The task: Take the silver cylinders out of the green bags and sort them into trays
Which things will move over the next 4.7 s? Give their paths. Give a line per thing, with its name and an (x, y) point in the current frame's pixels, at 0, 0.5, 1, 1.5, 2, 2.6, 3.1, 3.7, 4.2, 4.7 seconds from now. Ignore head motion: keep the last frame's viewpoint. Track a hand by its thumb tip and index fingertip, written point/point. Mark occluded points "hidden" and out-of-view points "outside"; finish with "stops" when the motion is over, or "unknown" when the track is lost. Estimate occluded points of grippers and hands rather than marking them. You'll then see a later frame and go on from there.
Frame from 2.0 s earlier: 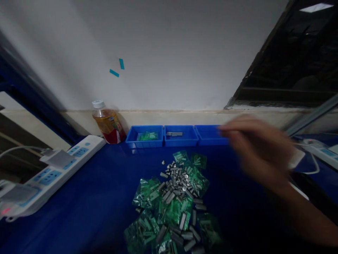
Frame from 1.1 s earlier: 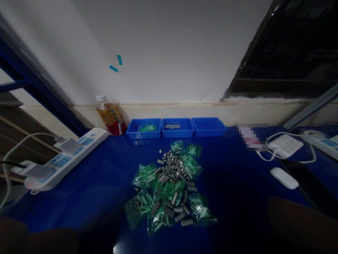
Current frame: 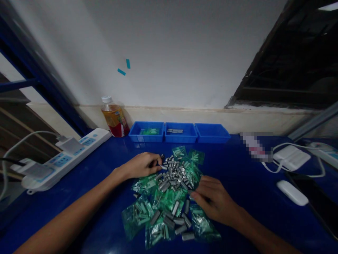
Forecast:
long silver cylinder: (163, 167) (163, 161) (179, 177) (176, 151) (183, 130) stops
short silver cylinder: hidden hidden hidden hidden hidden (163, 155) (172, 152) hidden hidden (176, 156)
left hand: (161, 168)/(161, 167) (160, 160)/(156, 165) (176, 175)/(169, 182) (174, 154)/(174, 154) (168, 145)/(170, 144) (162, 155)/(164, 156) (172, 153)/(175, 154) (167, 150)/(169, 151) (167, 158)/(168, 159) (176, 155)/(176, 144)
right hand: (194, 189)/(202, 205) (206, 174)/(206, 173) (179, 182)/(175, 178) (178, 154)/(177, 151) (184, 132)/(185, 132) (185, 126)/(185, 129) (175, 157)/(174, 152) (188, 151)/(186, 152) (178, 160)/(175, 160) (177, 159)/(174, 159)

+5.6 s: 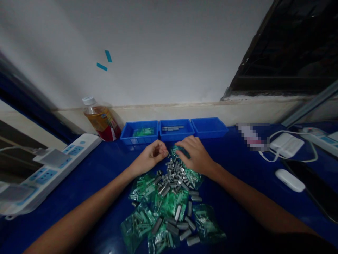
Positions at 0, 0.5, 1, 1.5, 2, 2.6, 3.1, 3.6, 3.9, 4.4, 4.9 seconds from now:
short silver cylinder: (167, 152) (179, 144) (201, 130) hidden hidden hidden hidden hidden hidden hidden hidden
long silver cylinder: hidden hidden (169, 162) (170, 155) (180, 127) (175, 128) (180, 128) stops
short silver cylinder: hidden hidden hidden hidden (169, 158) (169, 158) (167, 157) (203, 128) hidden hidden hidden
short silver cylinder: hidden hidden hidden hidden hidden hidden hidden (166, 159) (165, 157) (170, 161) (201, 129)
left hand: (170, 155)/(164, 153) (169, 155)/(168, 150) (168, 162)/(166, 163) (168, 152)/(166, 162) (167, 160)/(167, 157) (167, 156)/(163, 159) (165, 157)/(165, 162) (167, 160)/(168, 160) (166, 159)/(170, 159) (170, 161)/(171, 141) (167, 167)/(173, 166)
right hand: (178, 152)/(176, 147) (182, 144)/(183, 145) (202, 128)/(203, 130) (173, 158)/(170, 158) (182, 127)/(182, 128) (175, 130)/(178, 130) (167, 159)/(170, 161) (204, 128)/(204, 130) (202, 130)/(202, 131) (173, 163)/(169, 162) (202, 129)/(202, 131)

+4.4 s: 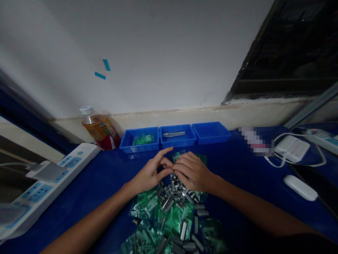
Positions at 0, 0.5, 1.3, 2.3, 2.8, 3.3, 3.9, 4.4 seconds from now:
short silver cylinder: (173, 170) (203, 133) hidden hidden hidden hidden hidden hidden
short silver cylinder: hidden (174, 173) (171, 168) (201, 136) hidden hidden hidden hidden
short silver cylinder: hidden hidden hidden (172, 172) (171, 168) (170, 167) (192, 139) (197, 137)
left hand: (173, 171)/(173, 148) (170, 176)/(177, 175) (170, 170)/(170, 157) (172, 173)/(174, 173) (169, 170)/(177, 167) (171, 168)/(175, 169) (171, 172)/(176, 168) (173, 183)/(173, 181)
right hand: (176, 172)/(172, 171) (204, 134)/(204, 136) (174, 172)/(170, 169) (202, 137)/(201, 137) (201, 136)/(200, 136) (175, 170)/(170, 167) (195, 141)/(196, 143) (197, 139)/(198, 139)

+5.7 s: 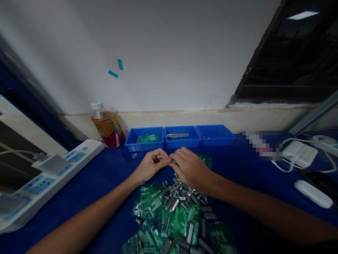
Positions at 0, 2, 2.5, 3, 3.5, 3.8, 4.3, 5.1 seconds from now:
short silver cylinder: hidden hidden hidden hidden (186, 176) (194, 192) (213, 132) hidden
right hand: (172, 164)/(171, 165) (186, 185)/(187, 187) (182, 189)/(181, 188) (182, 189)/(182, 188) (188, 178)/(185, 178) (197, 193)/(195, 196) (214, 132)/(213, 133) (185, 177)/(187, 170)

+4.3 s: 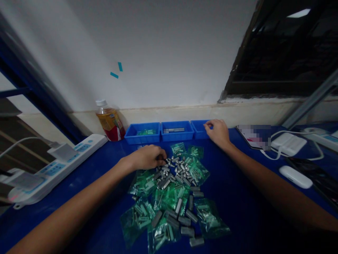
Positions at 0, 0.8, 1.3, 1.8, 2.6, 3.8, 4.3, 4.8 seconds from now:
short silver cylinder: hidden (171, 153) (179, 154) (179, 151) (176, 159) (205, 129) hidden hidden
left hand: (163, 163)/(167, 162) (169, 153)/(172, 155) (178, 157)/(181, 153) (177, 152)/(177, 158) (178, 161)/(174, 162) (174, 160)/(174, 160) (169, 161)/(171, 161) (174, 163)/(173, 161)
right hand: (205, 124)/(205, 126) (176, 162)/(178, 156) (182, 153)/(181, 157) (182, 153)/(181, 155) (178, 166)/(174, 162) (205, 129)/(207, 130) (189, 163)/(190, 161) (187, 175)/(187, 170)

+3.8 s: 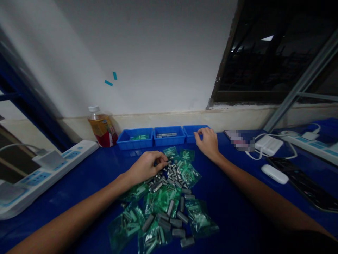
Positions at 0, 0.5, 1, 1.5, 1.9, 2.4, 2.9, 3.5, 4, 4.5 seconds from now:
short silver cylinder: hidden hidden hidden (178, 166) (178, 165) (181, 160) (196, 128) hidden hidden hidden
left hand: (166, 163)/(167, 164) (161, 165)/(164, 165) (167, 166)/(166, 165) (179, 168)/(175, 166) (180, 171)/(178, 167) (169, 167)/(170, 168) (150, 171)/(154, 172) (149, 169)/(154, 168) (152, 165)/(157, 162) (152, 158)/(153, 154)
right hand: (196, 133)/(197, 135) (180, 166)/(182, 164) (179, 177)/(179, 173) (179, 170)/(177, 168) (180, 168)/(179, 170) (183, 163)/(182, 161) (197, 130)/(200, 132) (160, 171)/(161, 170) (169, 165)/(167, 162) (179, 146)/(178, 147)

